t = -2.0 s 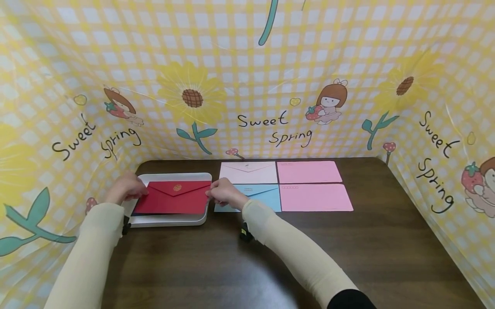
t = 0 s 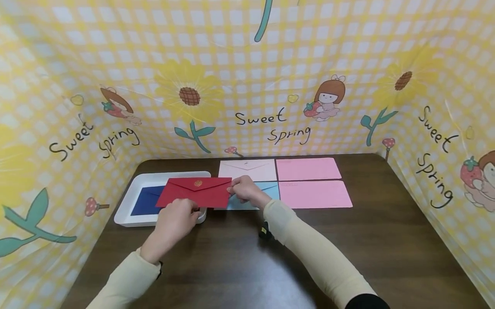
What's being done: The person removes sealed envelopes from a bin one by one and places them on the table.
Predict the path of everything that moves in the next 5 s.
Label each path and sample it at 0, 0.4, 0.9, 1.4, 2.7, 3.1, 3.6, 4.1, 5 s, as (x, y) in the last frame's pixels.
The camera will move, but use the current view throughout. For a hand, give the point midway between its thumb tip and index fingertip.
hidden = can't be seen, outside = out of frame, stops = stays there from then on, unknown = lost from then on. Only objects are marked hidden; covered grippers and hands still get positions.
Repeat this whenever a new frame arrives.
red envelope: (196, 193) (203, 191) (210, 191) (221, 191) (240, 195) (244, 198) (247, 203) (250, 215) (249, 226)
right hand: (220, 190) (227, 189) (234, 190) (244, 189) (263, 192) (267, 195) (269, 200) (273, 207) (272, 216)

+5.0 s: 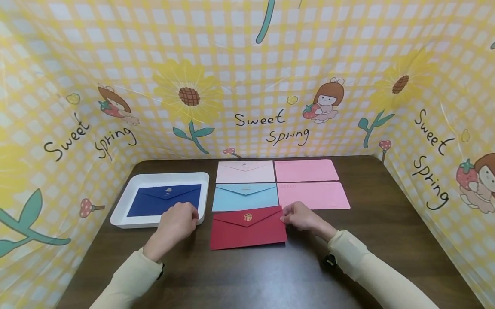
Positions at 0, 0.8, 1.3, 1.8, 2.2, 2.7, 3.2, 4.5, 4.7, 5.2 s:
left hand: (191, 219) (191, 219) (191, 219) (191, 219) (191, 219) (192, 219) (192, 219) (190, 217) (183, 210) (145, 189)
right hand: (271, 218) (275, 227) (275, 226) (263, 231) (262, 246) (263, 247) (263, 245) (261, 237) (258, 226) (241, 203)

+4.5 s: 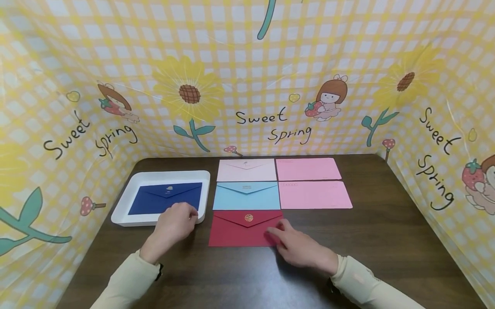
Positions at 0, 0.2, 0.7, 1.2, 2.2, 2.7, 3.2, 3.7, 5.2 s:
red envelope: (247, 227) (231, 232) stops
left hand: (191, 216) (183, 209) (145, 188) (128, 182) (131, 186) (132, 188) (133, 188) (133, 188) (137, 191)
right hand: (262, 237) (259, 226) (241, 202) (216, 189) (181, 191) (180, 194) (176, 193) (180, 191) (190, 195)

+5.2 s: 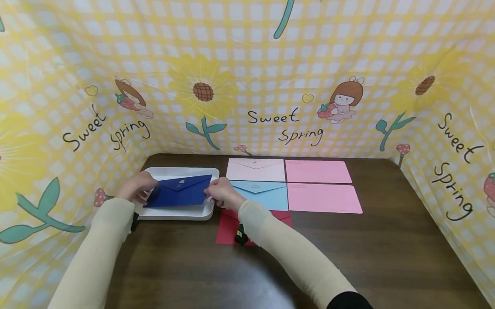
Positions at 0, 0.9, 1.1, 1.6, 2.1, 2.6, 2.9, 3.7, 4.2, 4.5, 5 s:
dark blue envelope: (179, 191) (184, 188) (185, 189) (191, 191) (197, 191) (205, 191) (209, 191) (219, 192) (221, 192) (223, 193) (229, 193)
left hand: (148, 185) (153, 184) (153, 187) (155, 188) (160, 188) (166, 186) (170, 181) (202, 199) (202, 215) stops
right hand: (200, 192) (210, 188) (212, 188) (219, 191) (226, 193) (233, 193) (238, 192) (247, 194) (249, 195) (252, 195) (256, 197)

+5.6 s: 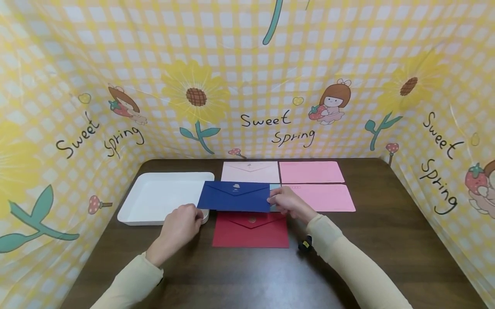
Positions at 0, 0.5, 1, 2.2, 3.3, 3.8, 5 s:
dark blue envelope: (235, 197) (244, 199) (250, 203) (269, 215) (289, 225) (296, 228) (320, 231)
right hand: (260, 200) (270, 203) (275, 206) (294, 215) (314, 226) (322, 230) (345, 235)

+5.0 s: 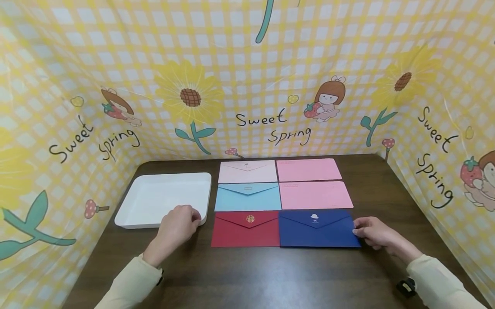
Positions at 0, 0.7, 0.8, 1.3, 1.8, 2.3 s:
right hand: (343, 232) (349, 229) (350, 229) (351, 225) (334, 242) (336, 247)

